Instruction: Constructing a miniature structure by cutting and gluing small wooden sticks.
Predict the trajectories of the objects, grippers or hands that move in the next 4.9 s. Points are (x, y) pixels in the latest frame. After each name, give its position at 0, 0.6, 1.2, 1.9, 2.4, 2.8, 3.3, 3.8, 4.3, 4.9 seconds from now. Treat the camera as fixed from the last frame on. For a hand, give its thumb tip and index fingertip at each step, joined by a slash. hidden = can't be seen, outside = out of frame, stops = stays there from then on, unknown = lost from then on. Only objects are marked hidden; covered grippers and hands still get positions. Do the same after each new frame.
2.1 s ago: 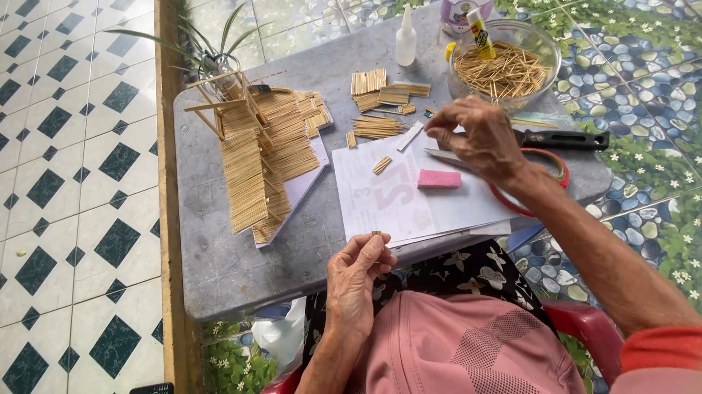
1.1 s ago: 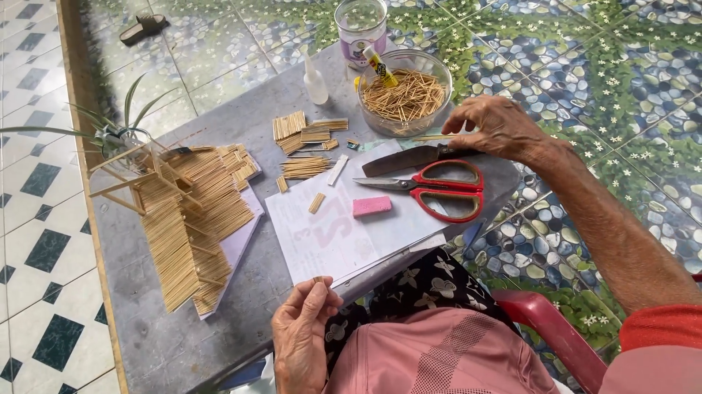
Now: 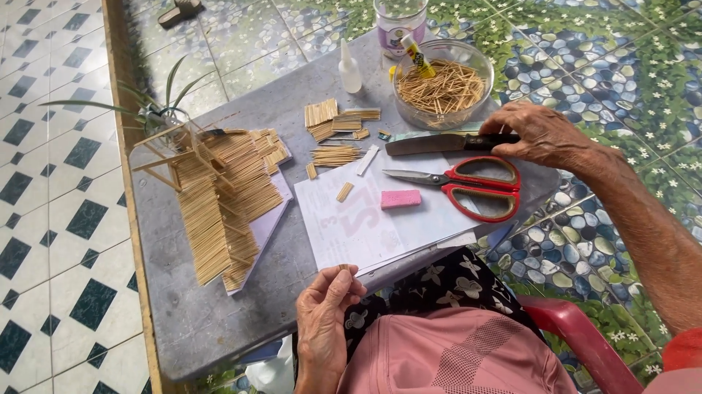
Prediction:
black-handled knife: (453, 142) (452, 145) (449, 146) (413, 172) stops
pink rectangular block: (400, 198) (400, 198) (400, 198) (394, 203) (393, 206) (391, 205) (389, 204) (387, 204) (388, 202) (387, 210)
left hand: (348, 274)/(356, 272) (319, 291)/(326, 285) (318, 289)/(324, 283) (316, 289)/(324, 287) stops
right hand: (492, 148)/(486, 133) (497, 150)/(489, 130) (492, 152)/(487, 134) (404, 217)/(386, 196) (397, 220)/(385, 198) (396, 217)/(387, 198) (396, 212)/(386, 196) (395, 212)/(385, 195) (397, 211)/(386, 193) (393, 222)/(379, 199)

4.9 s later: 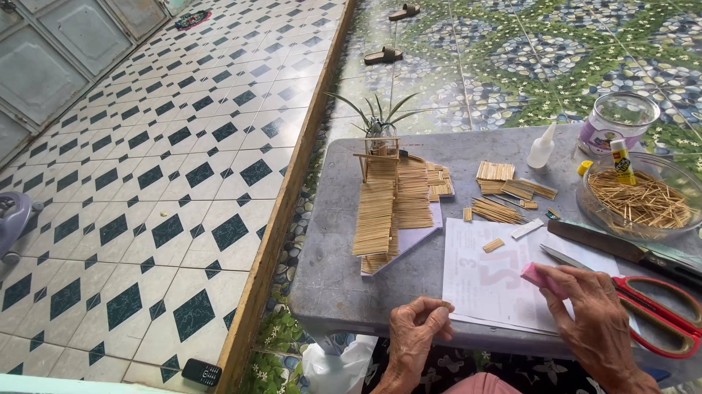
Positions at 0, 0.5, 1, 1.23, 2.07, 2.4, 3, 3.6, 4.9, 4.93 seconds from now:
pink rectangular block: (542, 278) (488, 309) (488, 309) (482, 317) (491, 311) (501, 308) (489, 316) (521, 292) (525, 296) (525, 296)
left hand: (447, 307)/(452, 311) (469, 324)/(472, 328) (469, 328)/(473, 330) (471, 326)/(473, 333) (467, 321)/(469, 328) (468, 324)/(471, 327) (464, 321)/(468, 323) (462, 320)/(468, 323) (481, 342)/(479, 348) (481, 342)/(479, 349)
right hand: (543, 292)/(540, 264) (499, 325)/(486, 297) (507, 328)/(482, 303) (492, 347)/(478, 310) (500, 329)/(486, 304) (505, 323)/(494, 295) (491, 324)/(481, 300) (523, 300)/(516, 282) (476, 342)/(471, 333) (476, 341)/(472, 334)

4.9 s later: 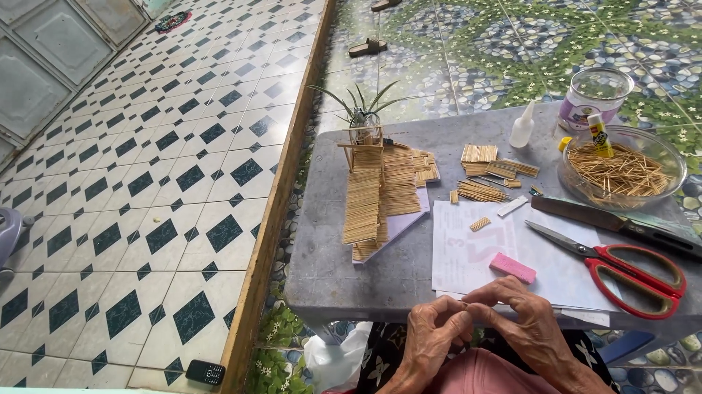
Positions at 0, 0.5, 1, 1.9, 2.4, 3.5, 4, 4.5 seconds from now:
right hand: (470, 311)/(466, 305) (474, 311)/(478, 311) (475, 313)/(480, 312) (473, 308)/(479, 304) (473, 308)/(478, 302) (471, 307)/(478, 308) (470, 304)/(474, 306) (486, 264)/(473, 233)

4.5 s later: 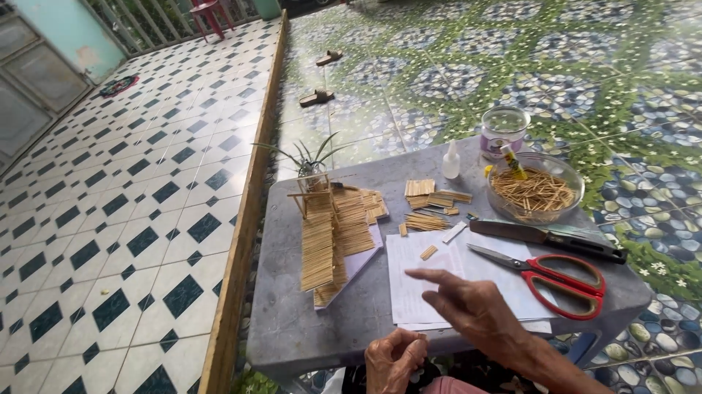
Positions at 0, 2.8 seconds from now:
right hand: (425, 299)/(410, 271) (422, 329)/(428, 326)

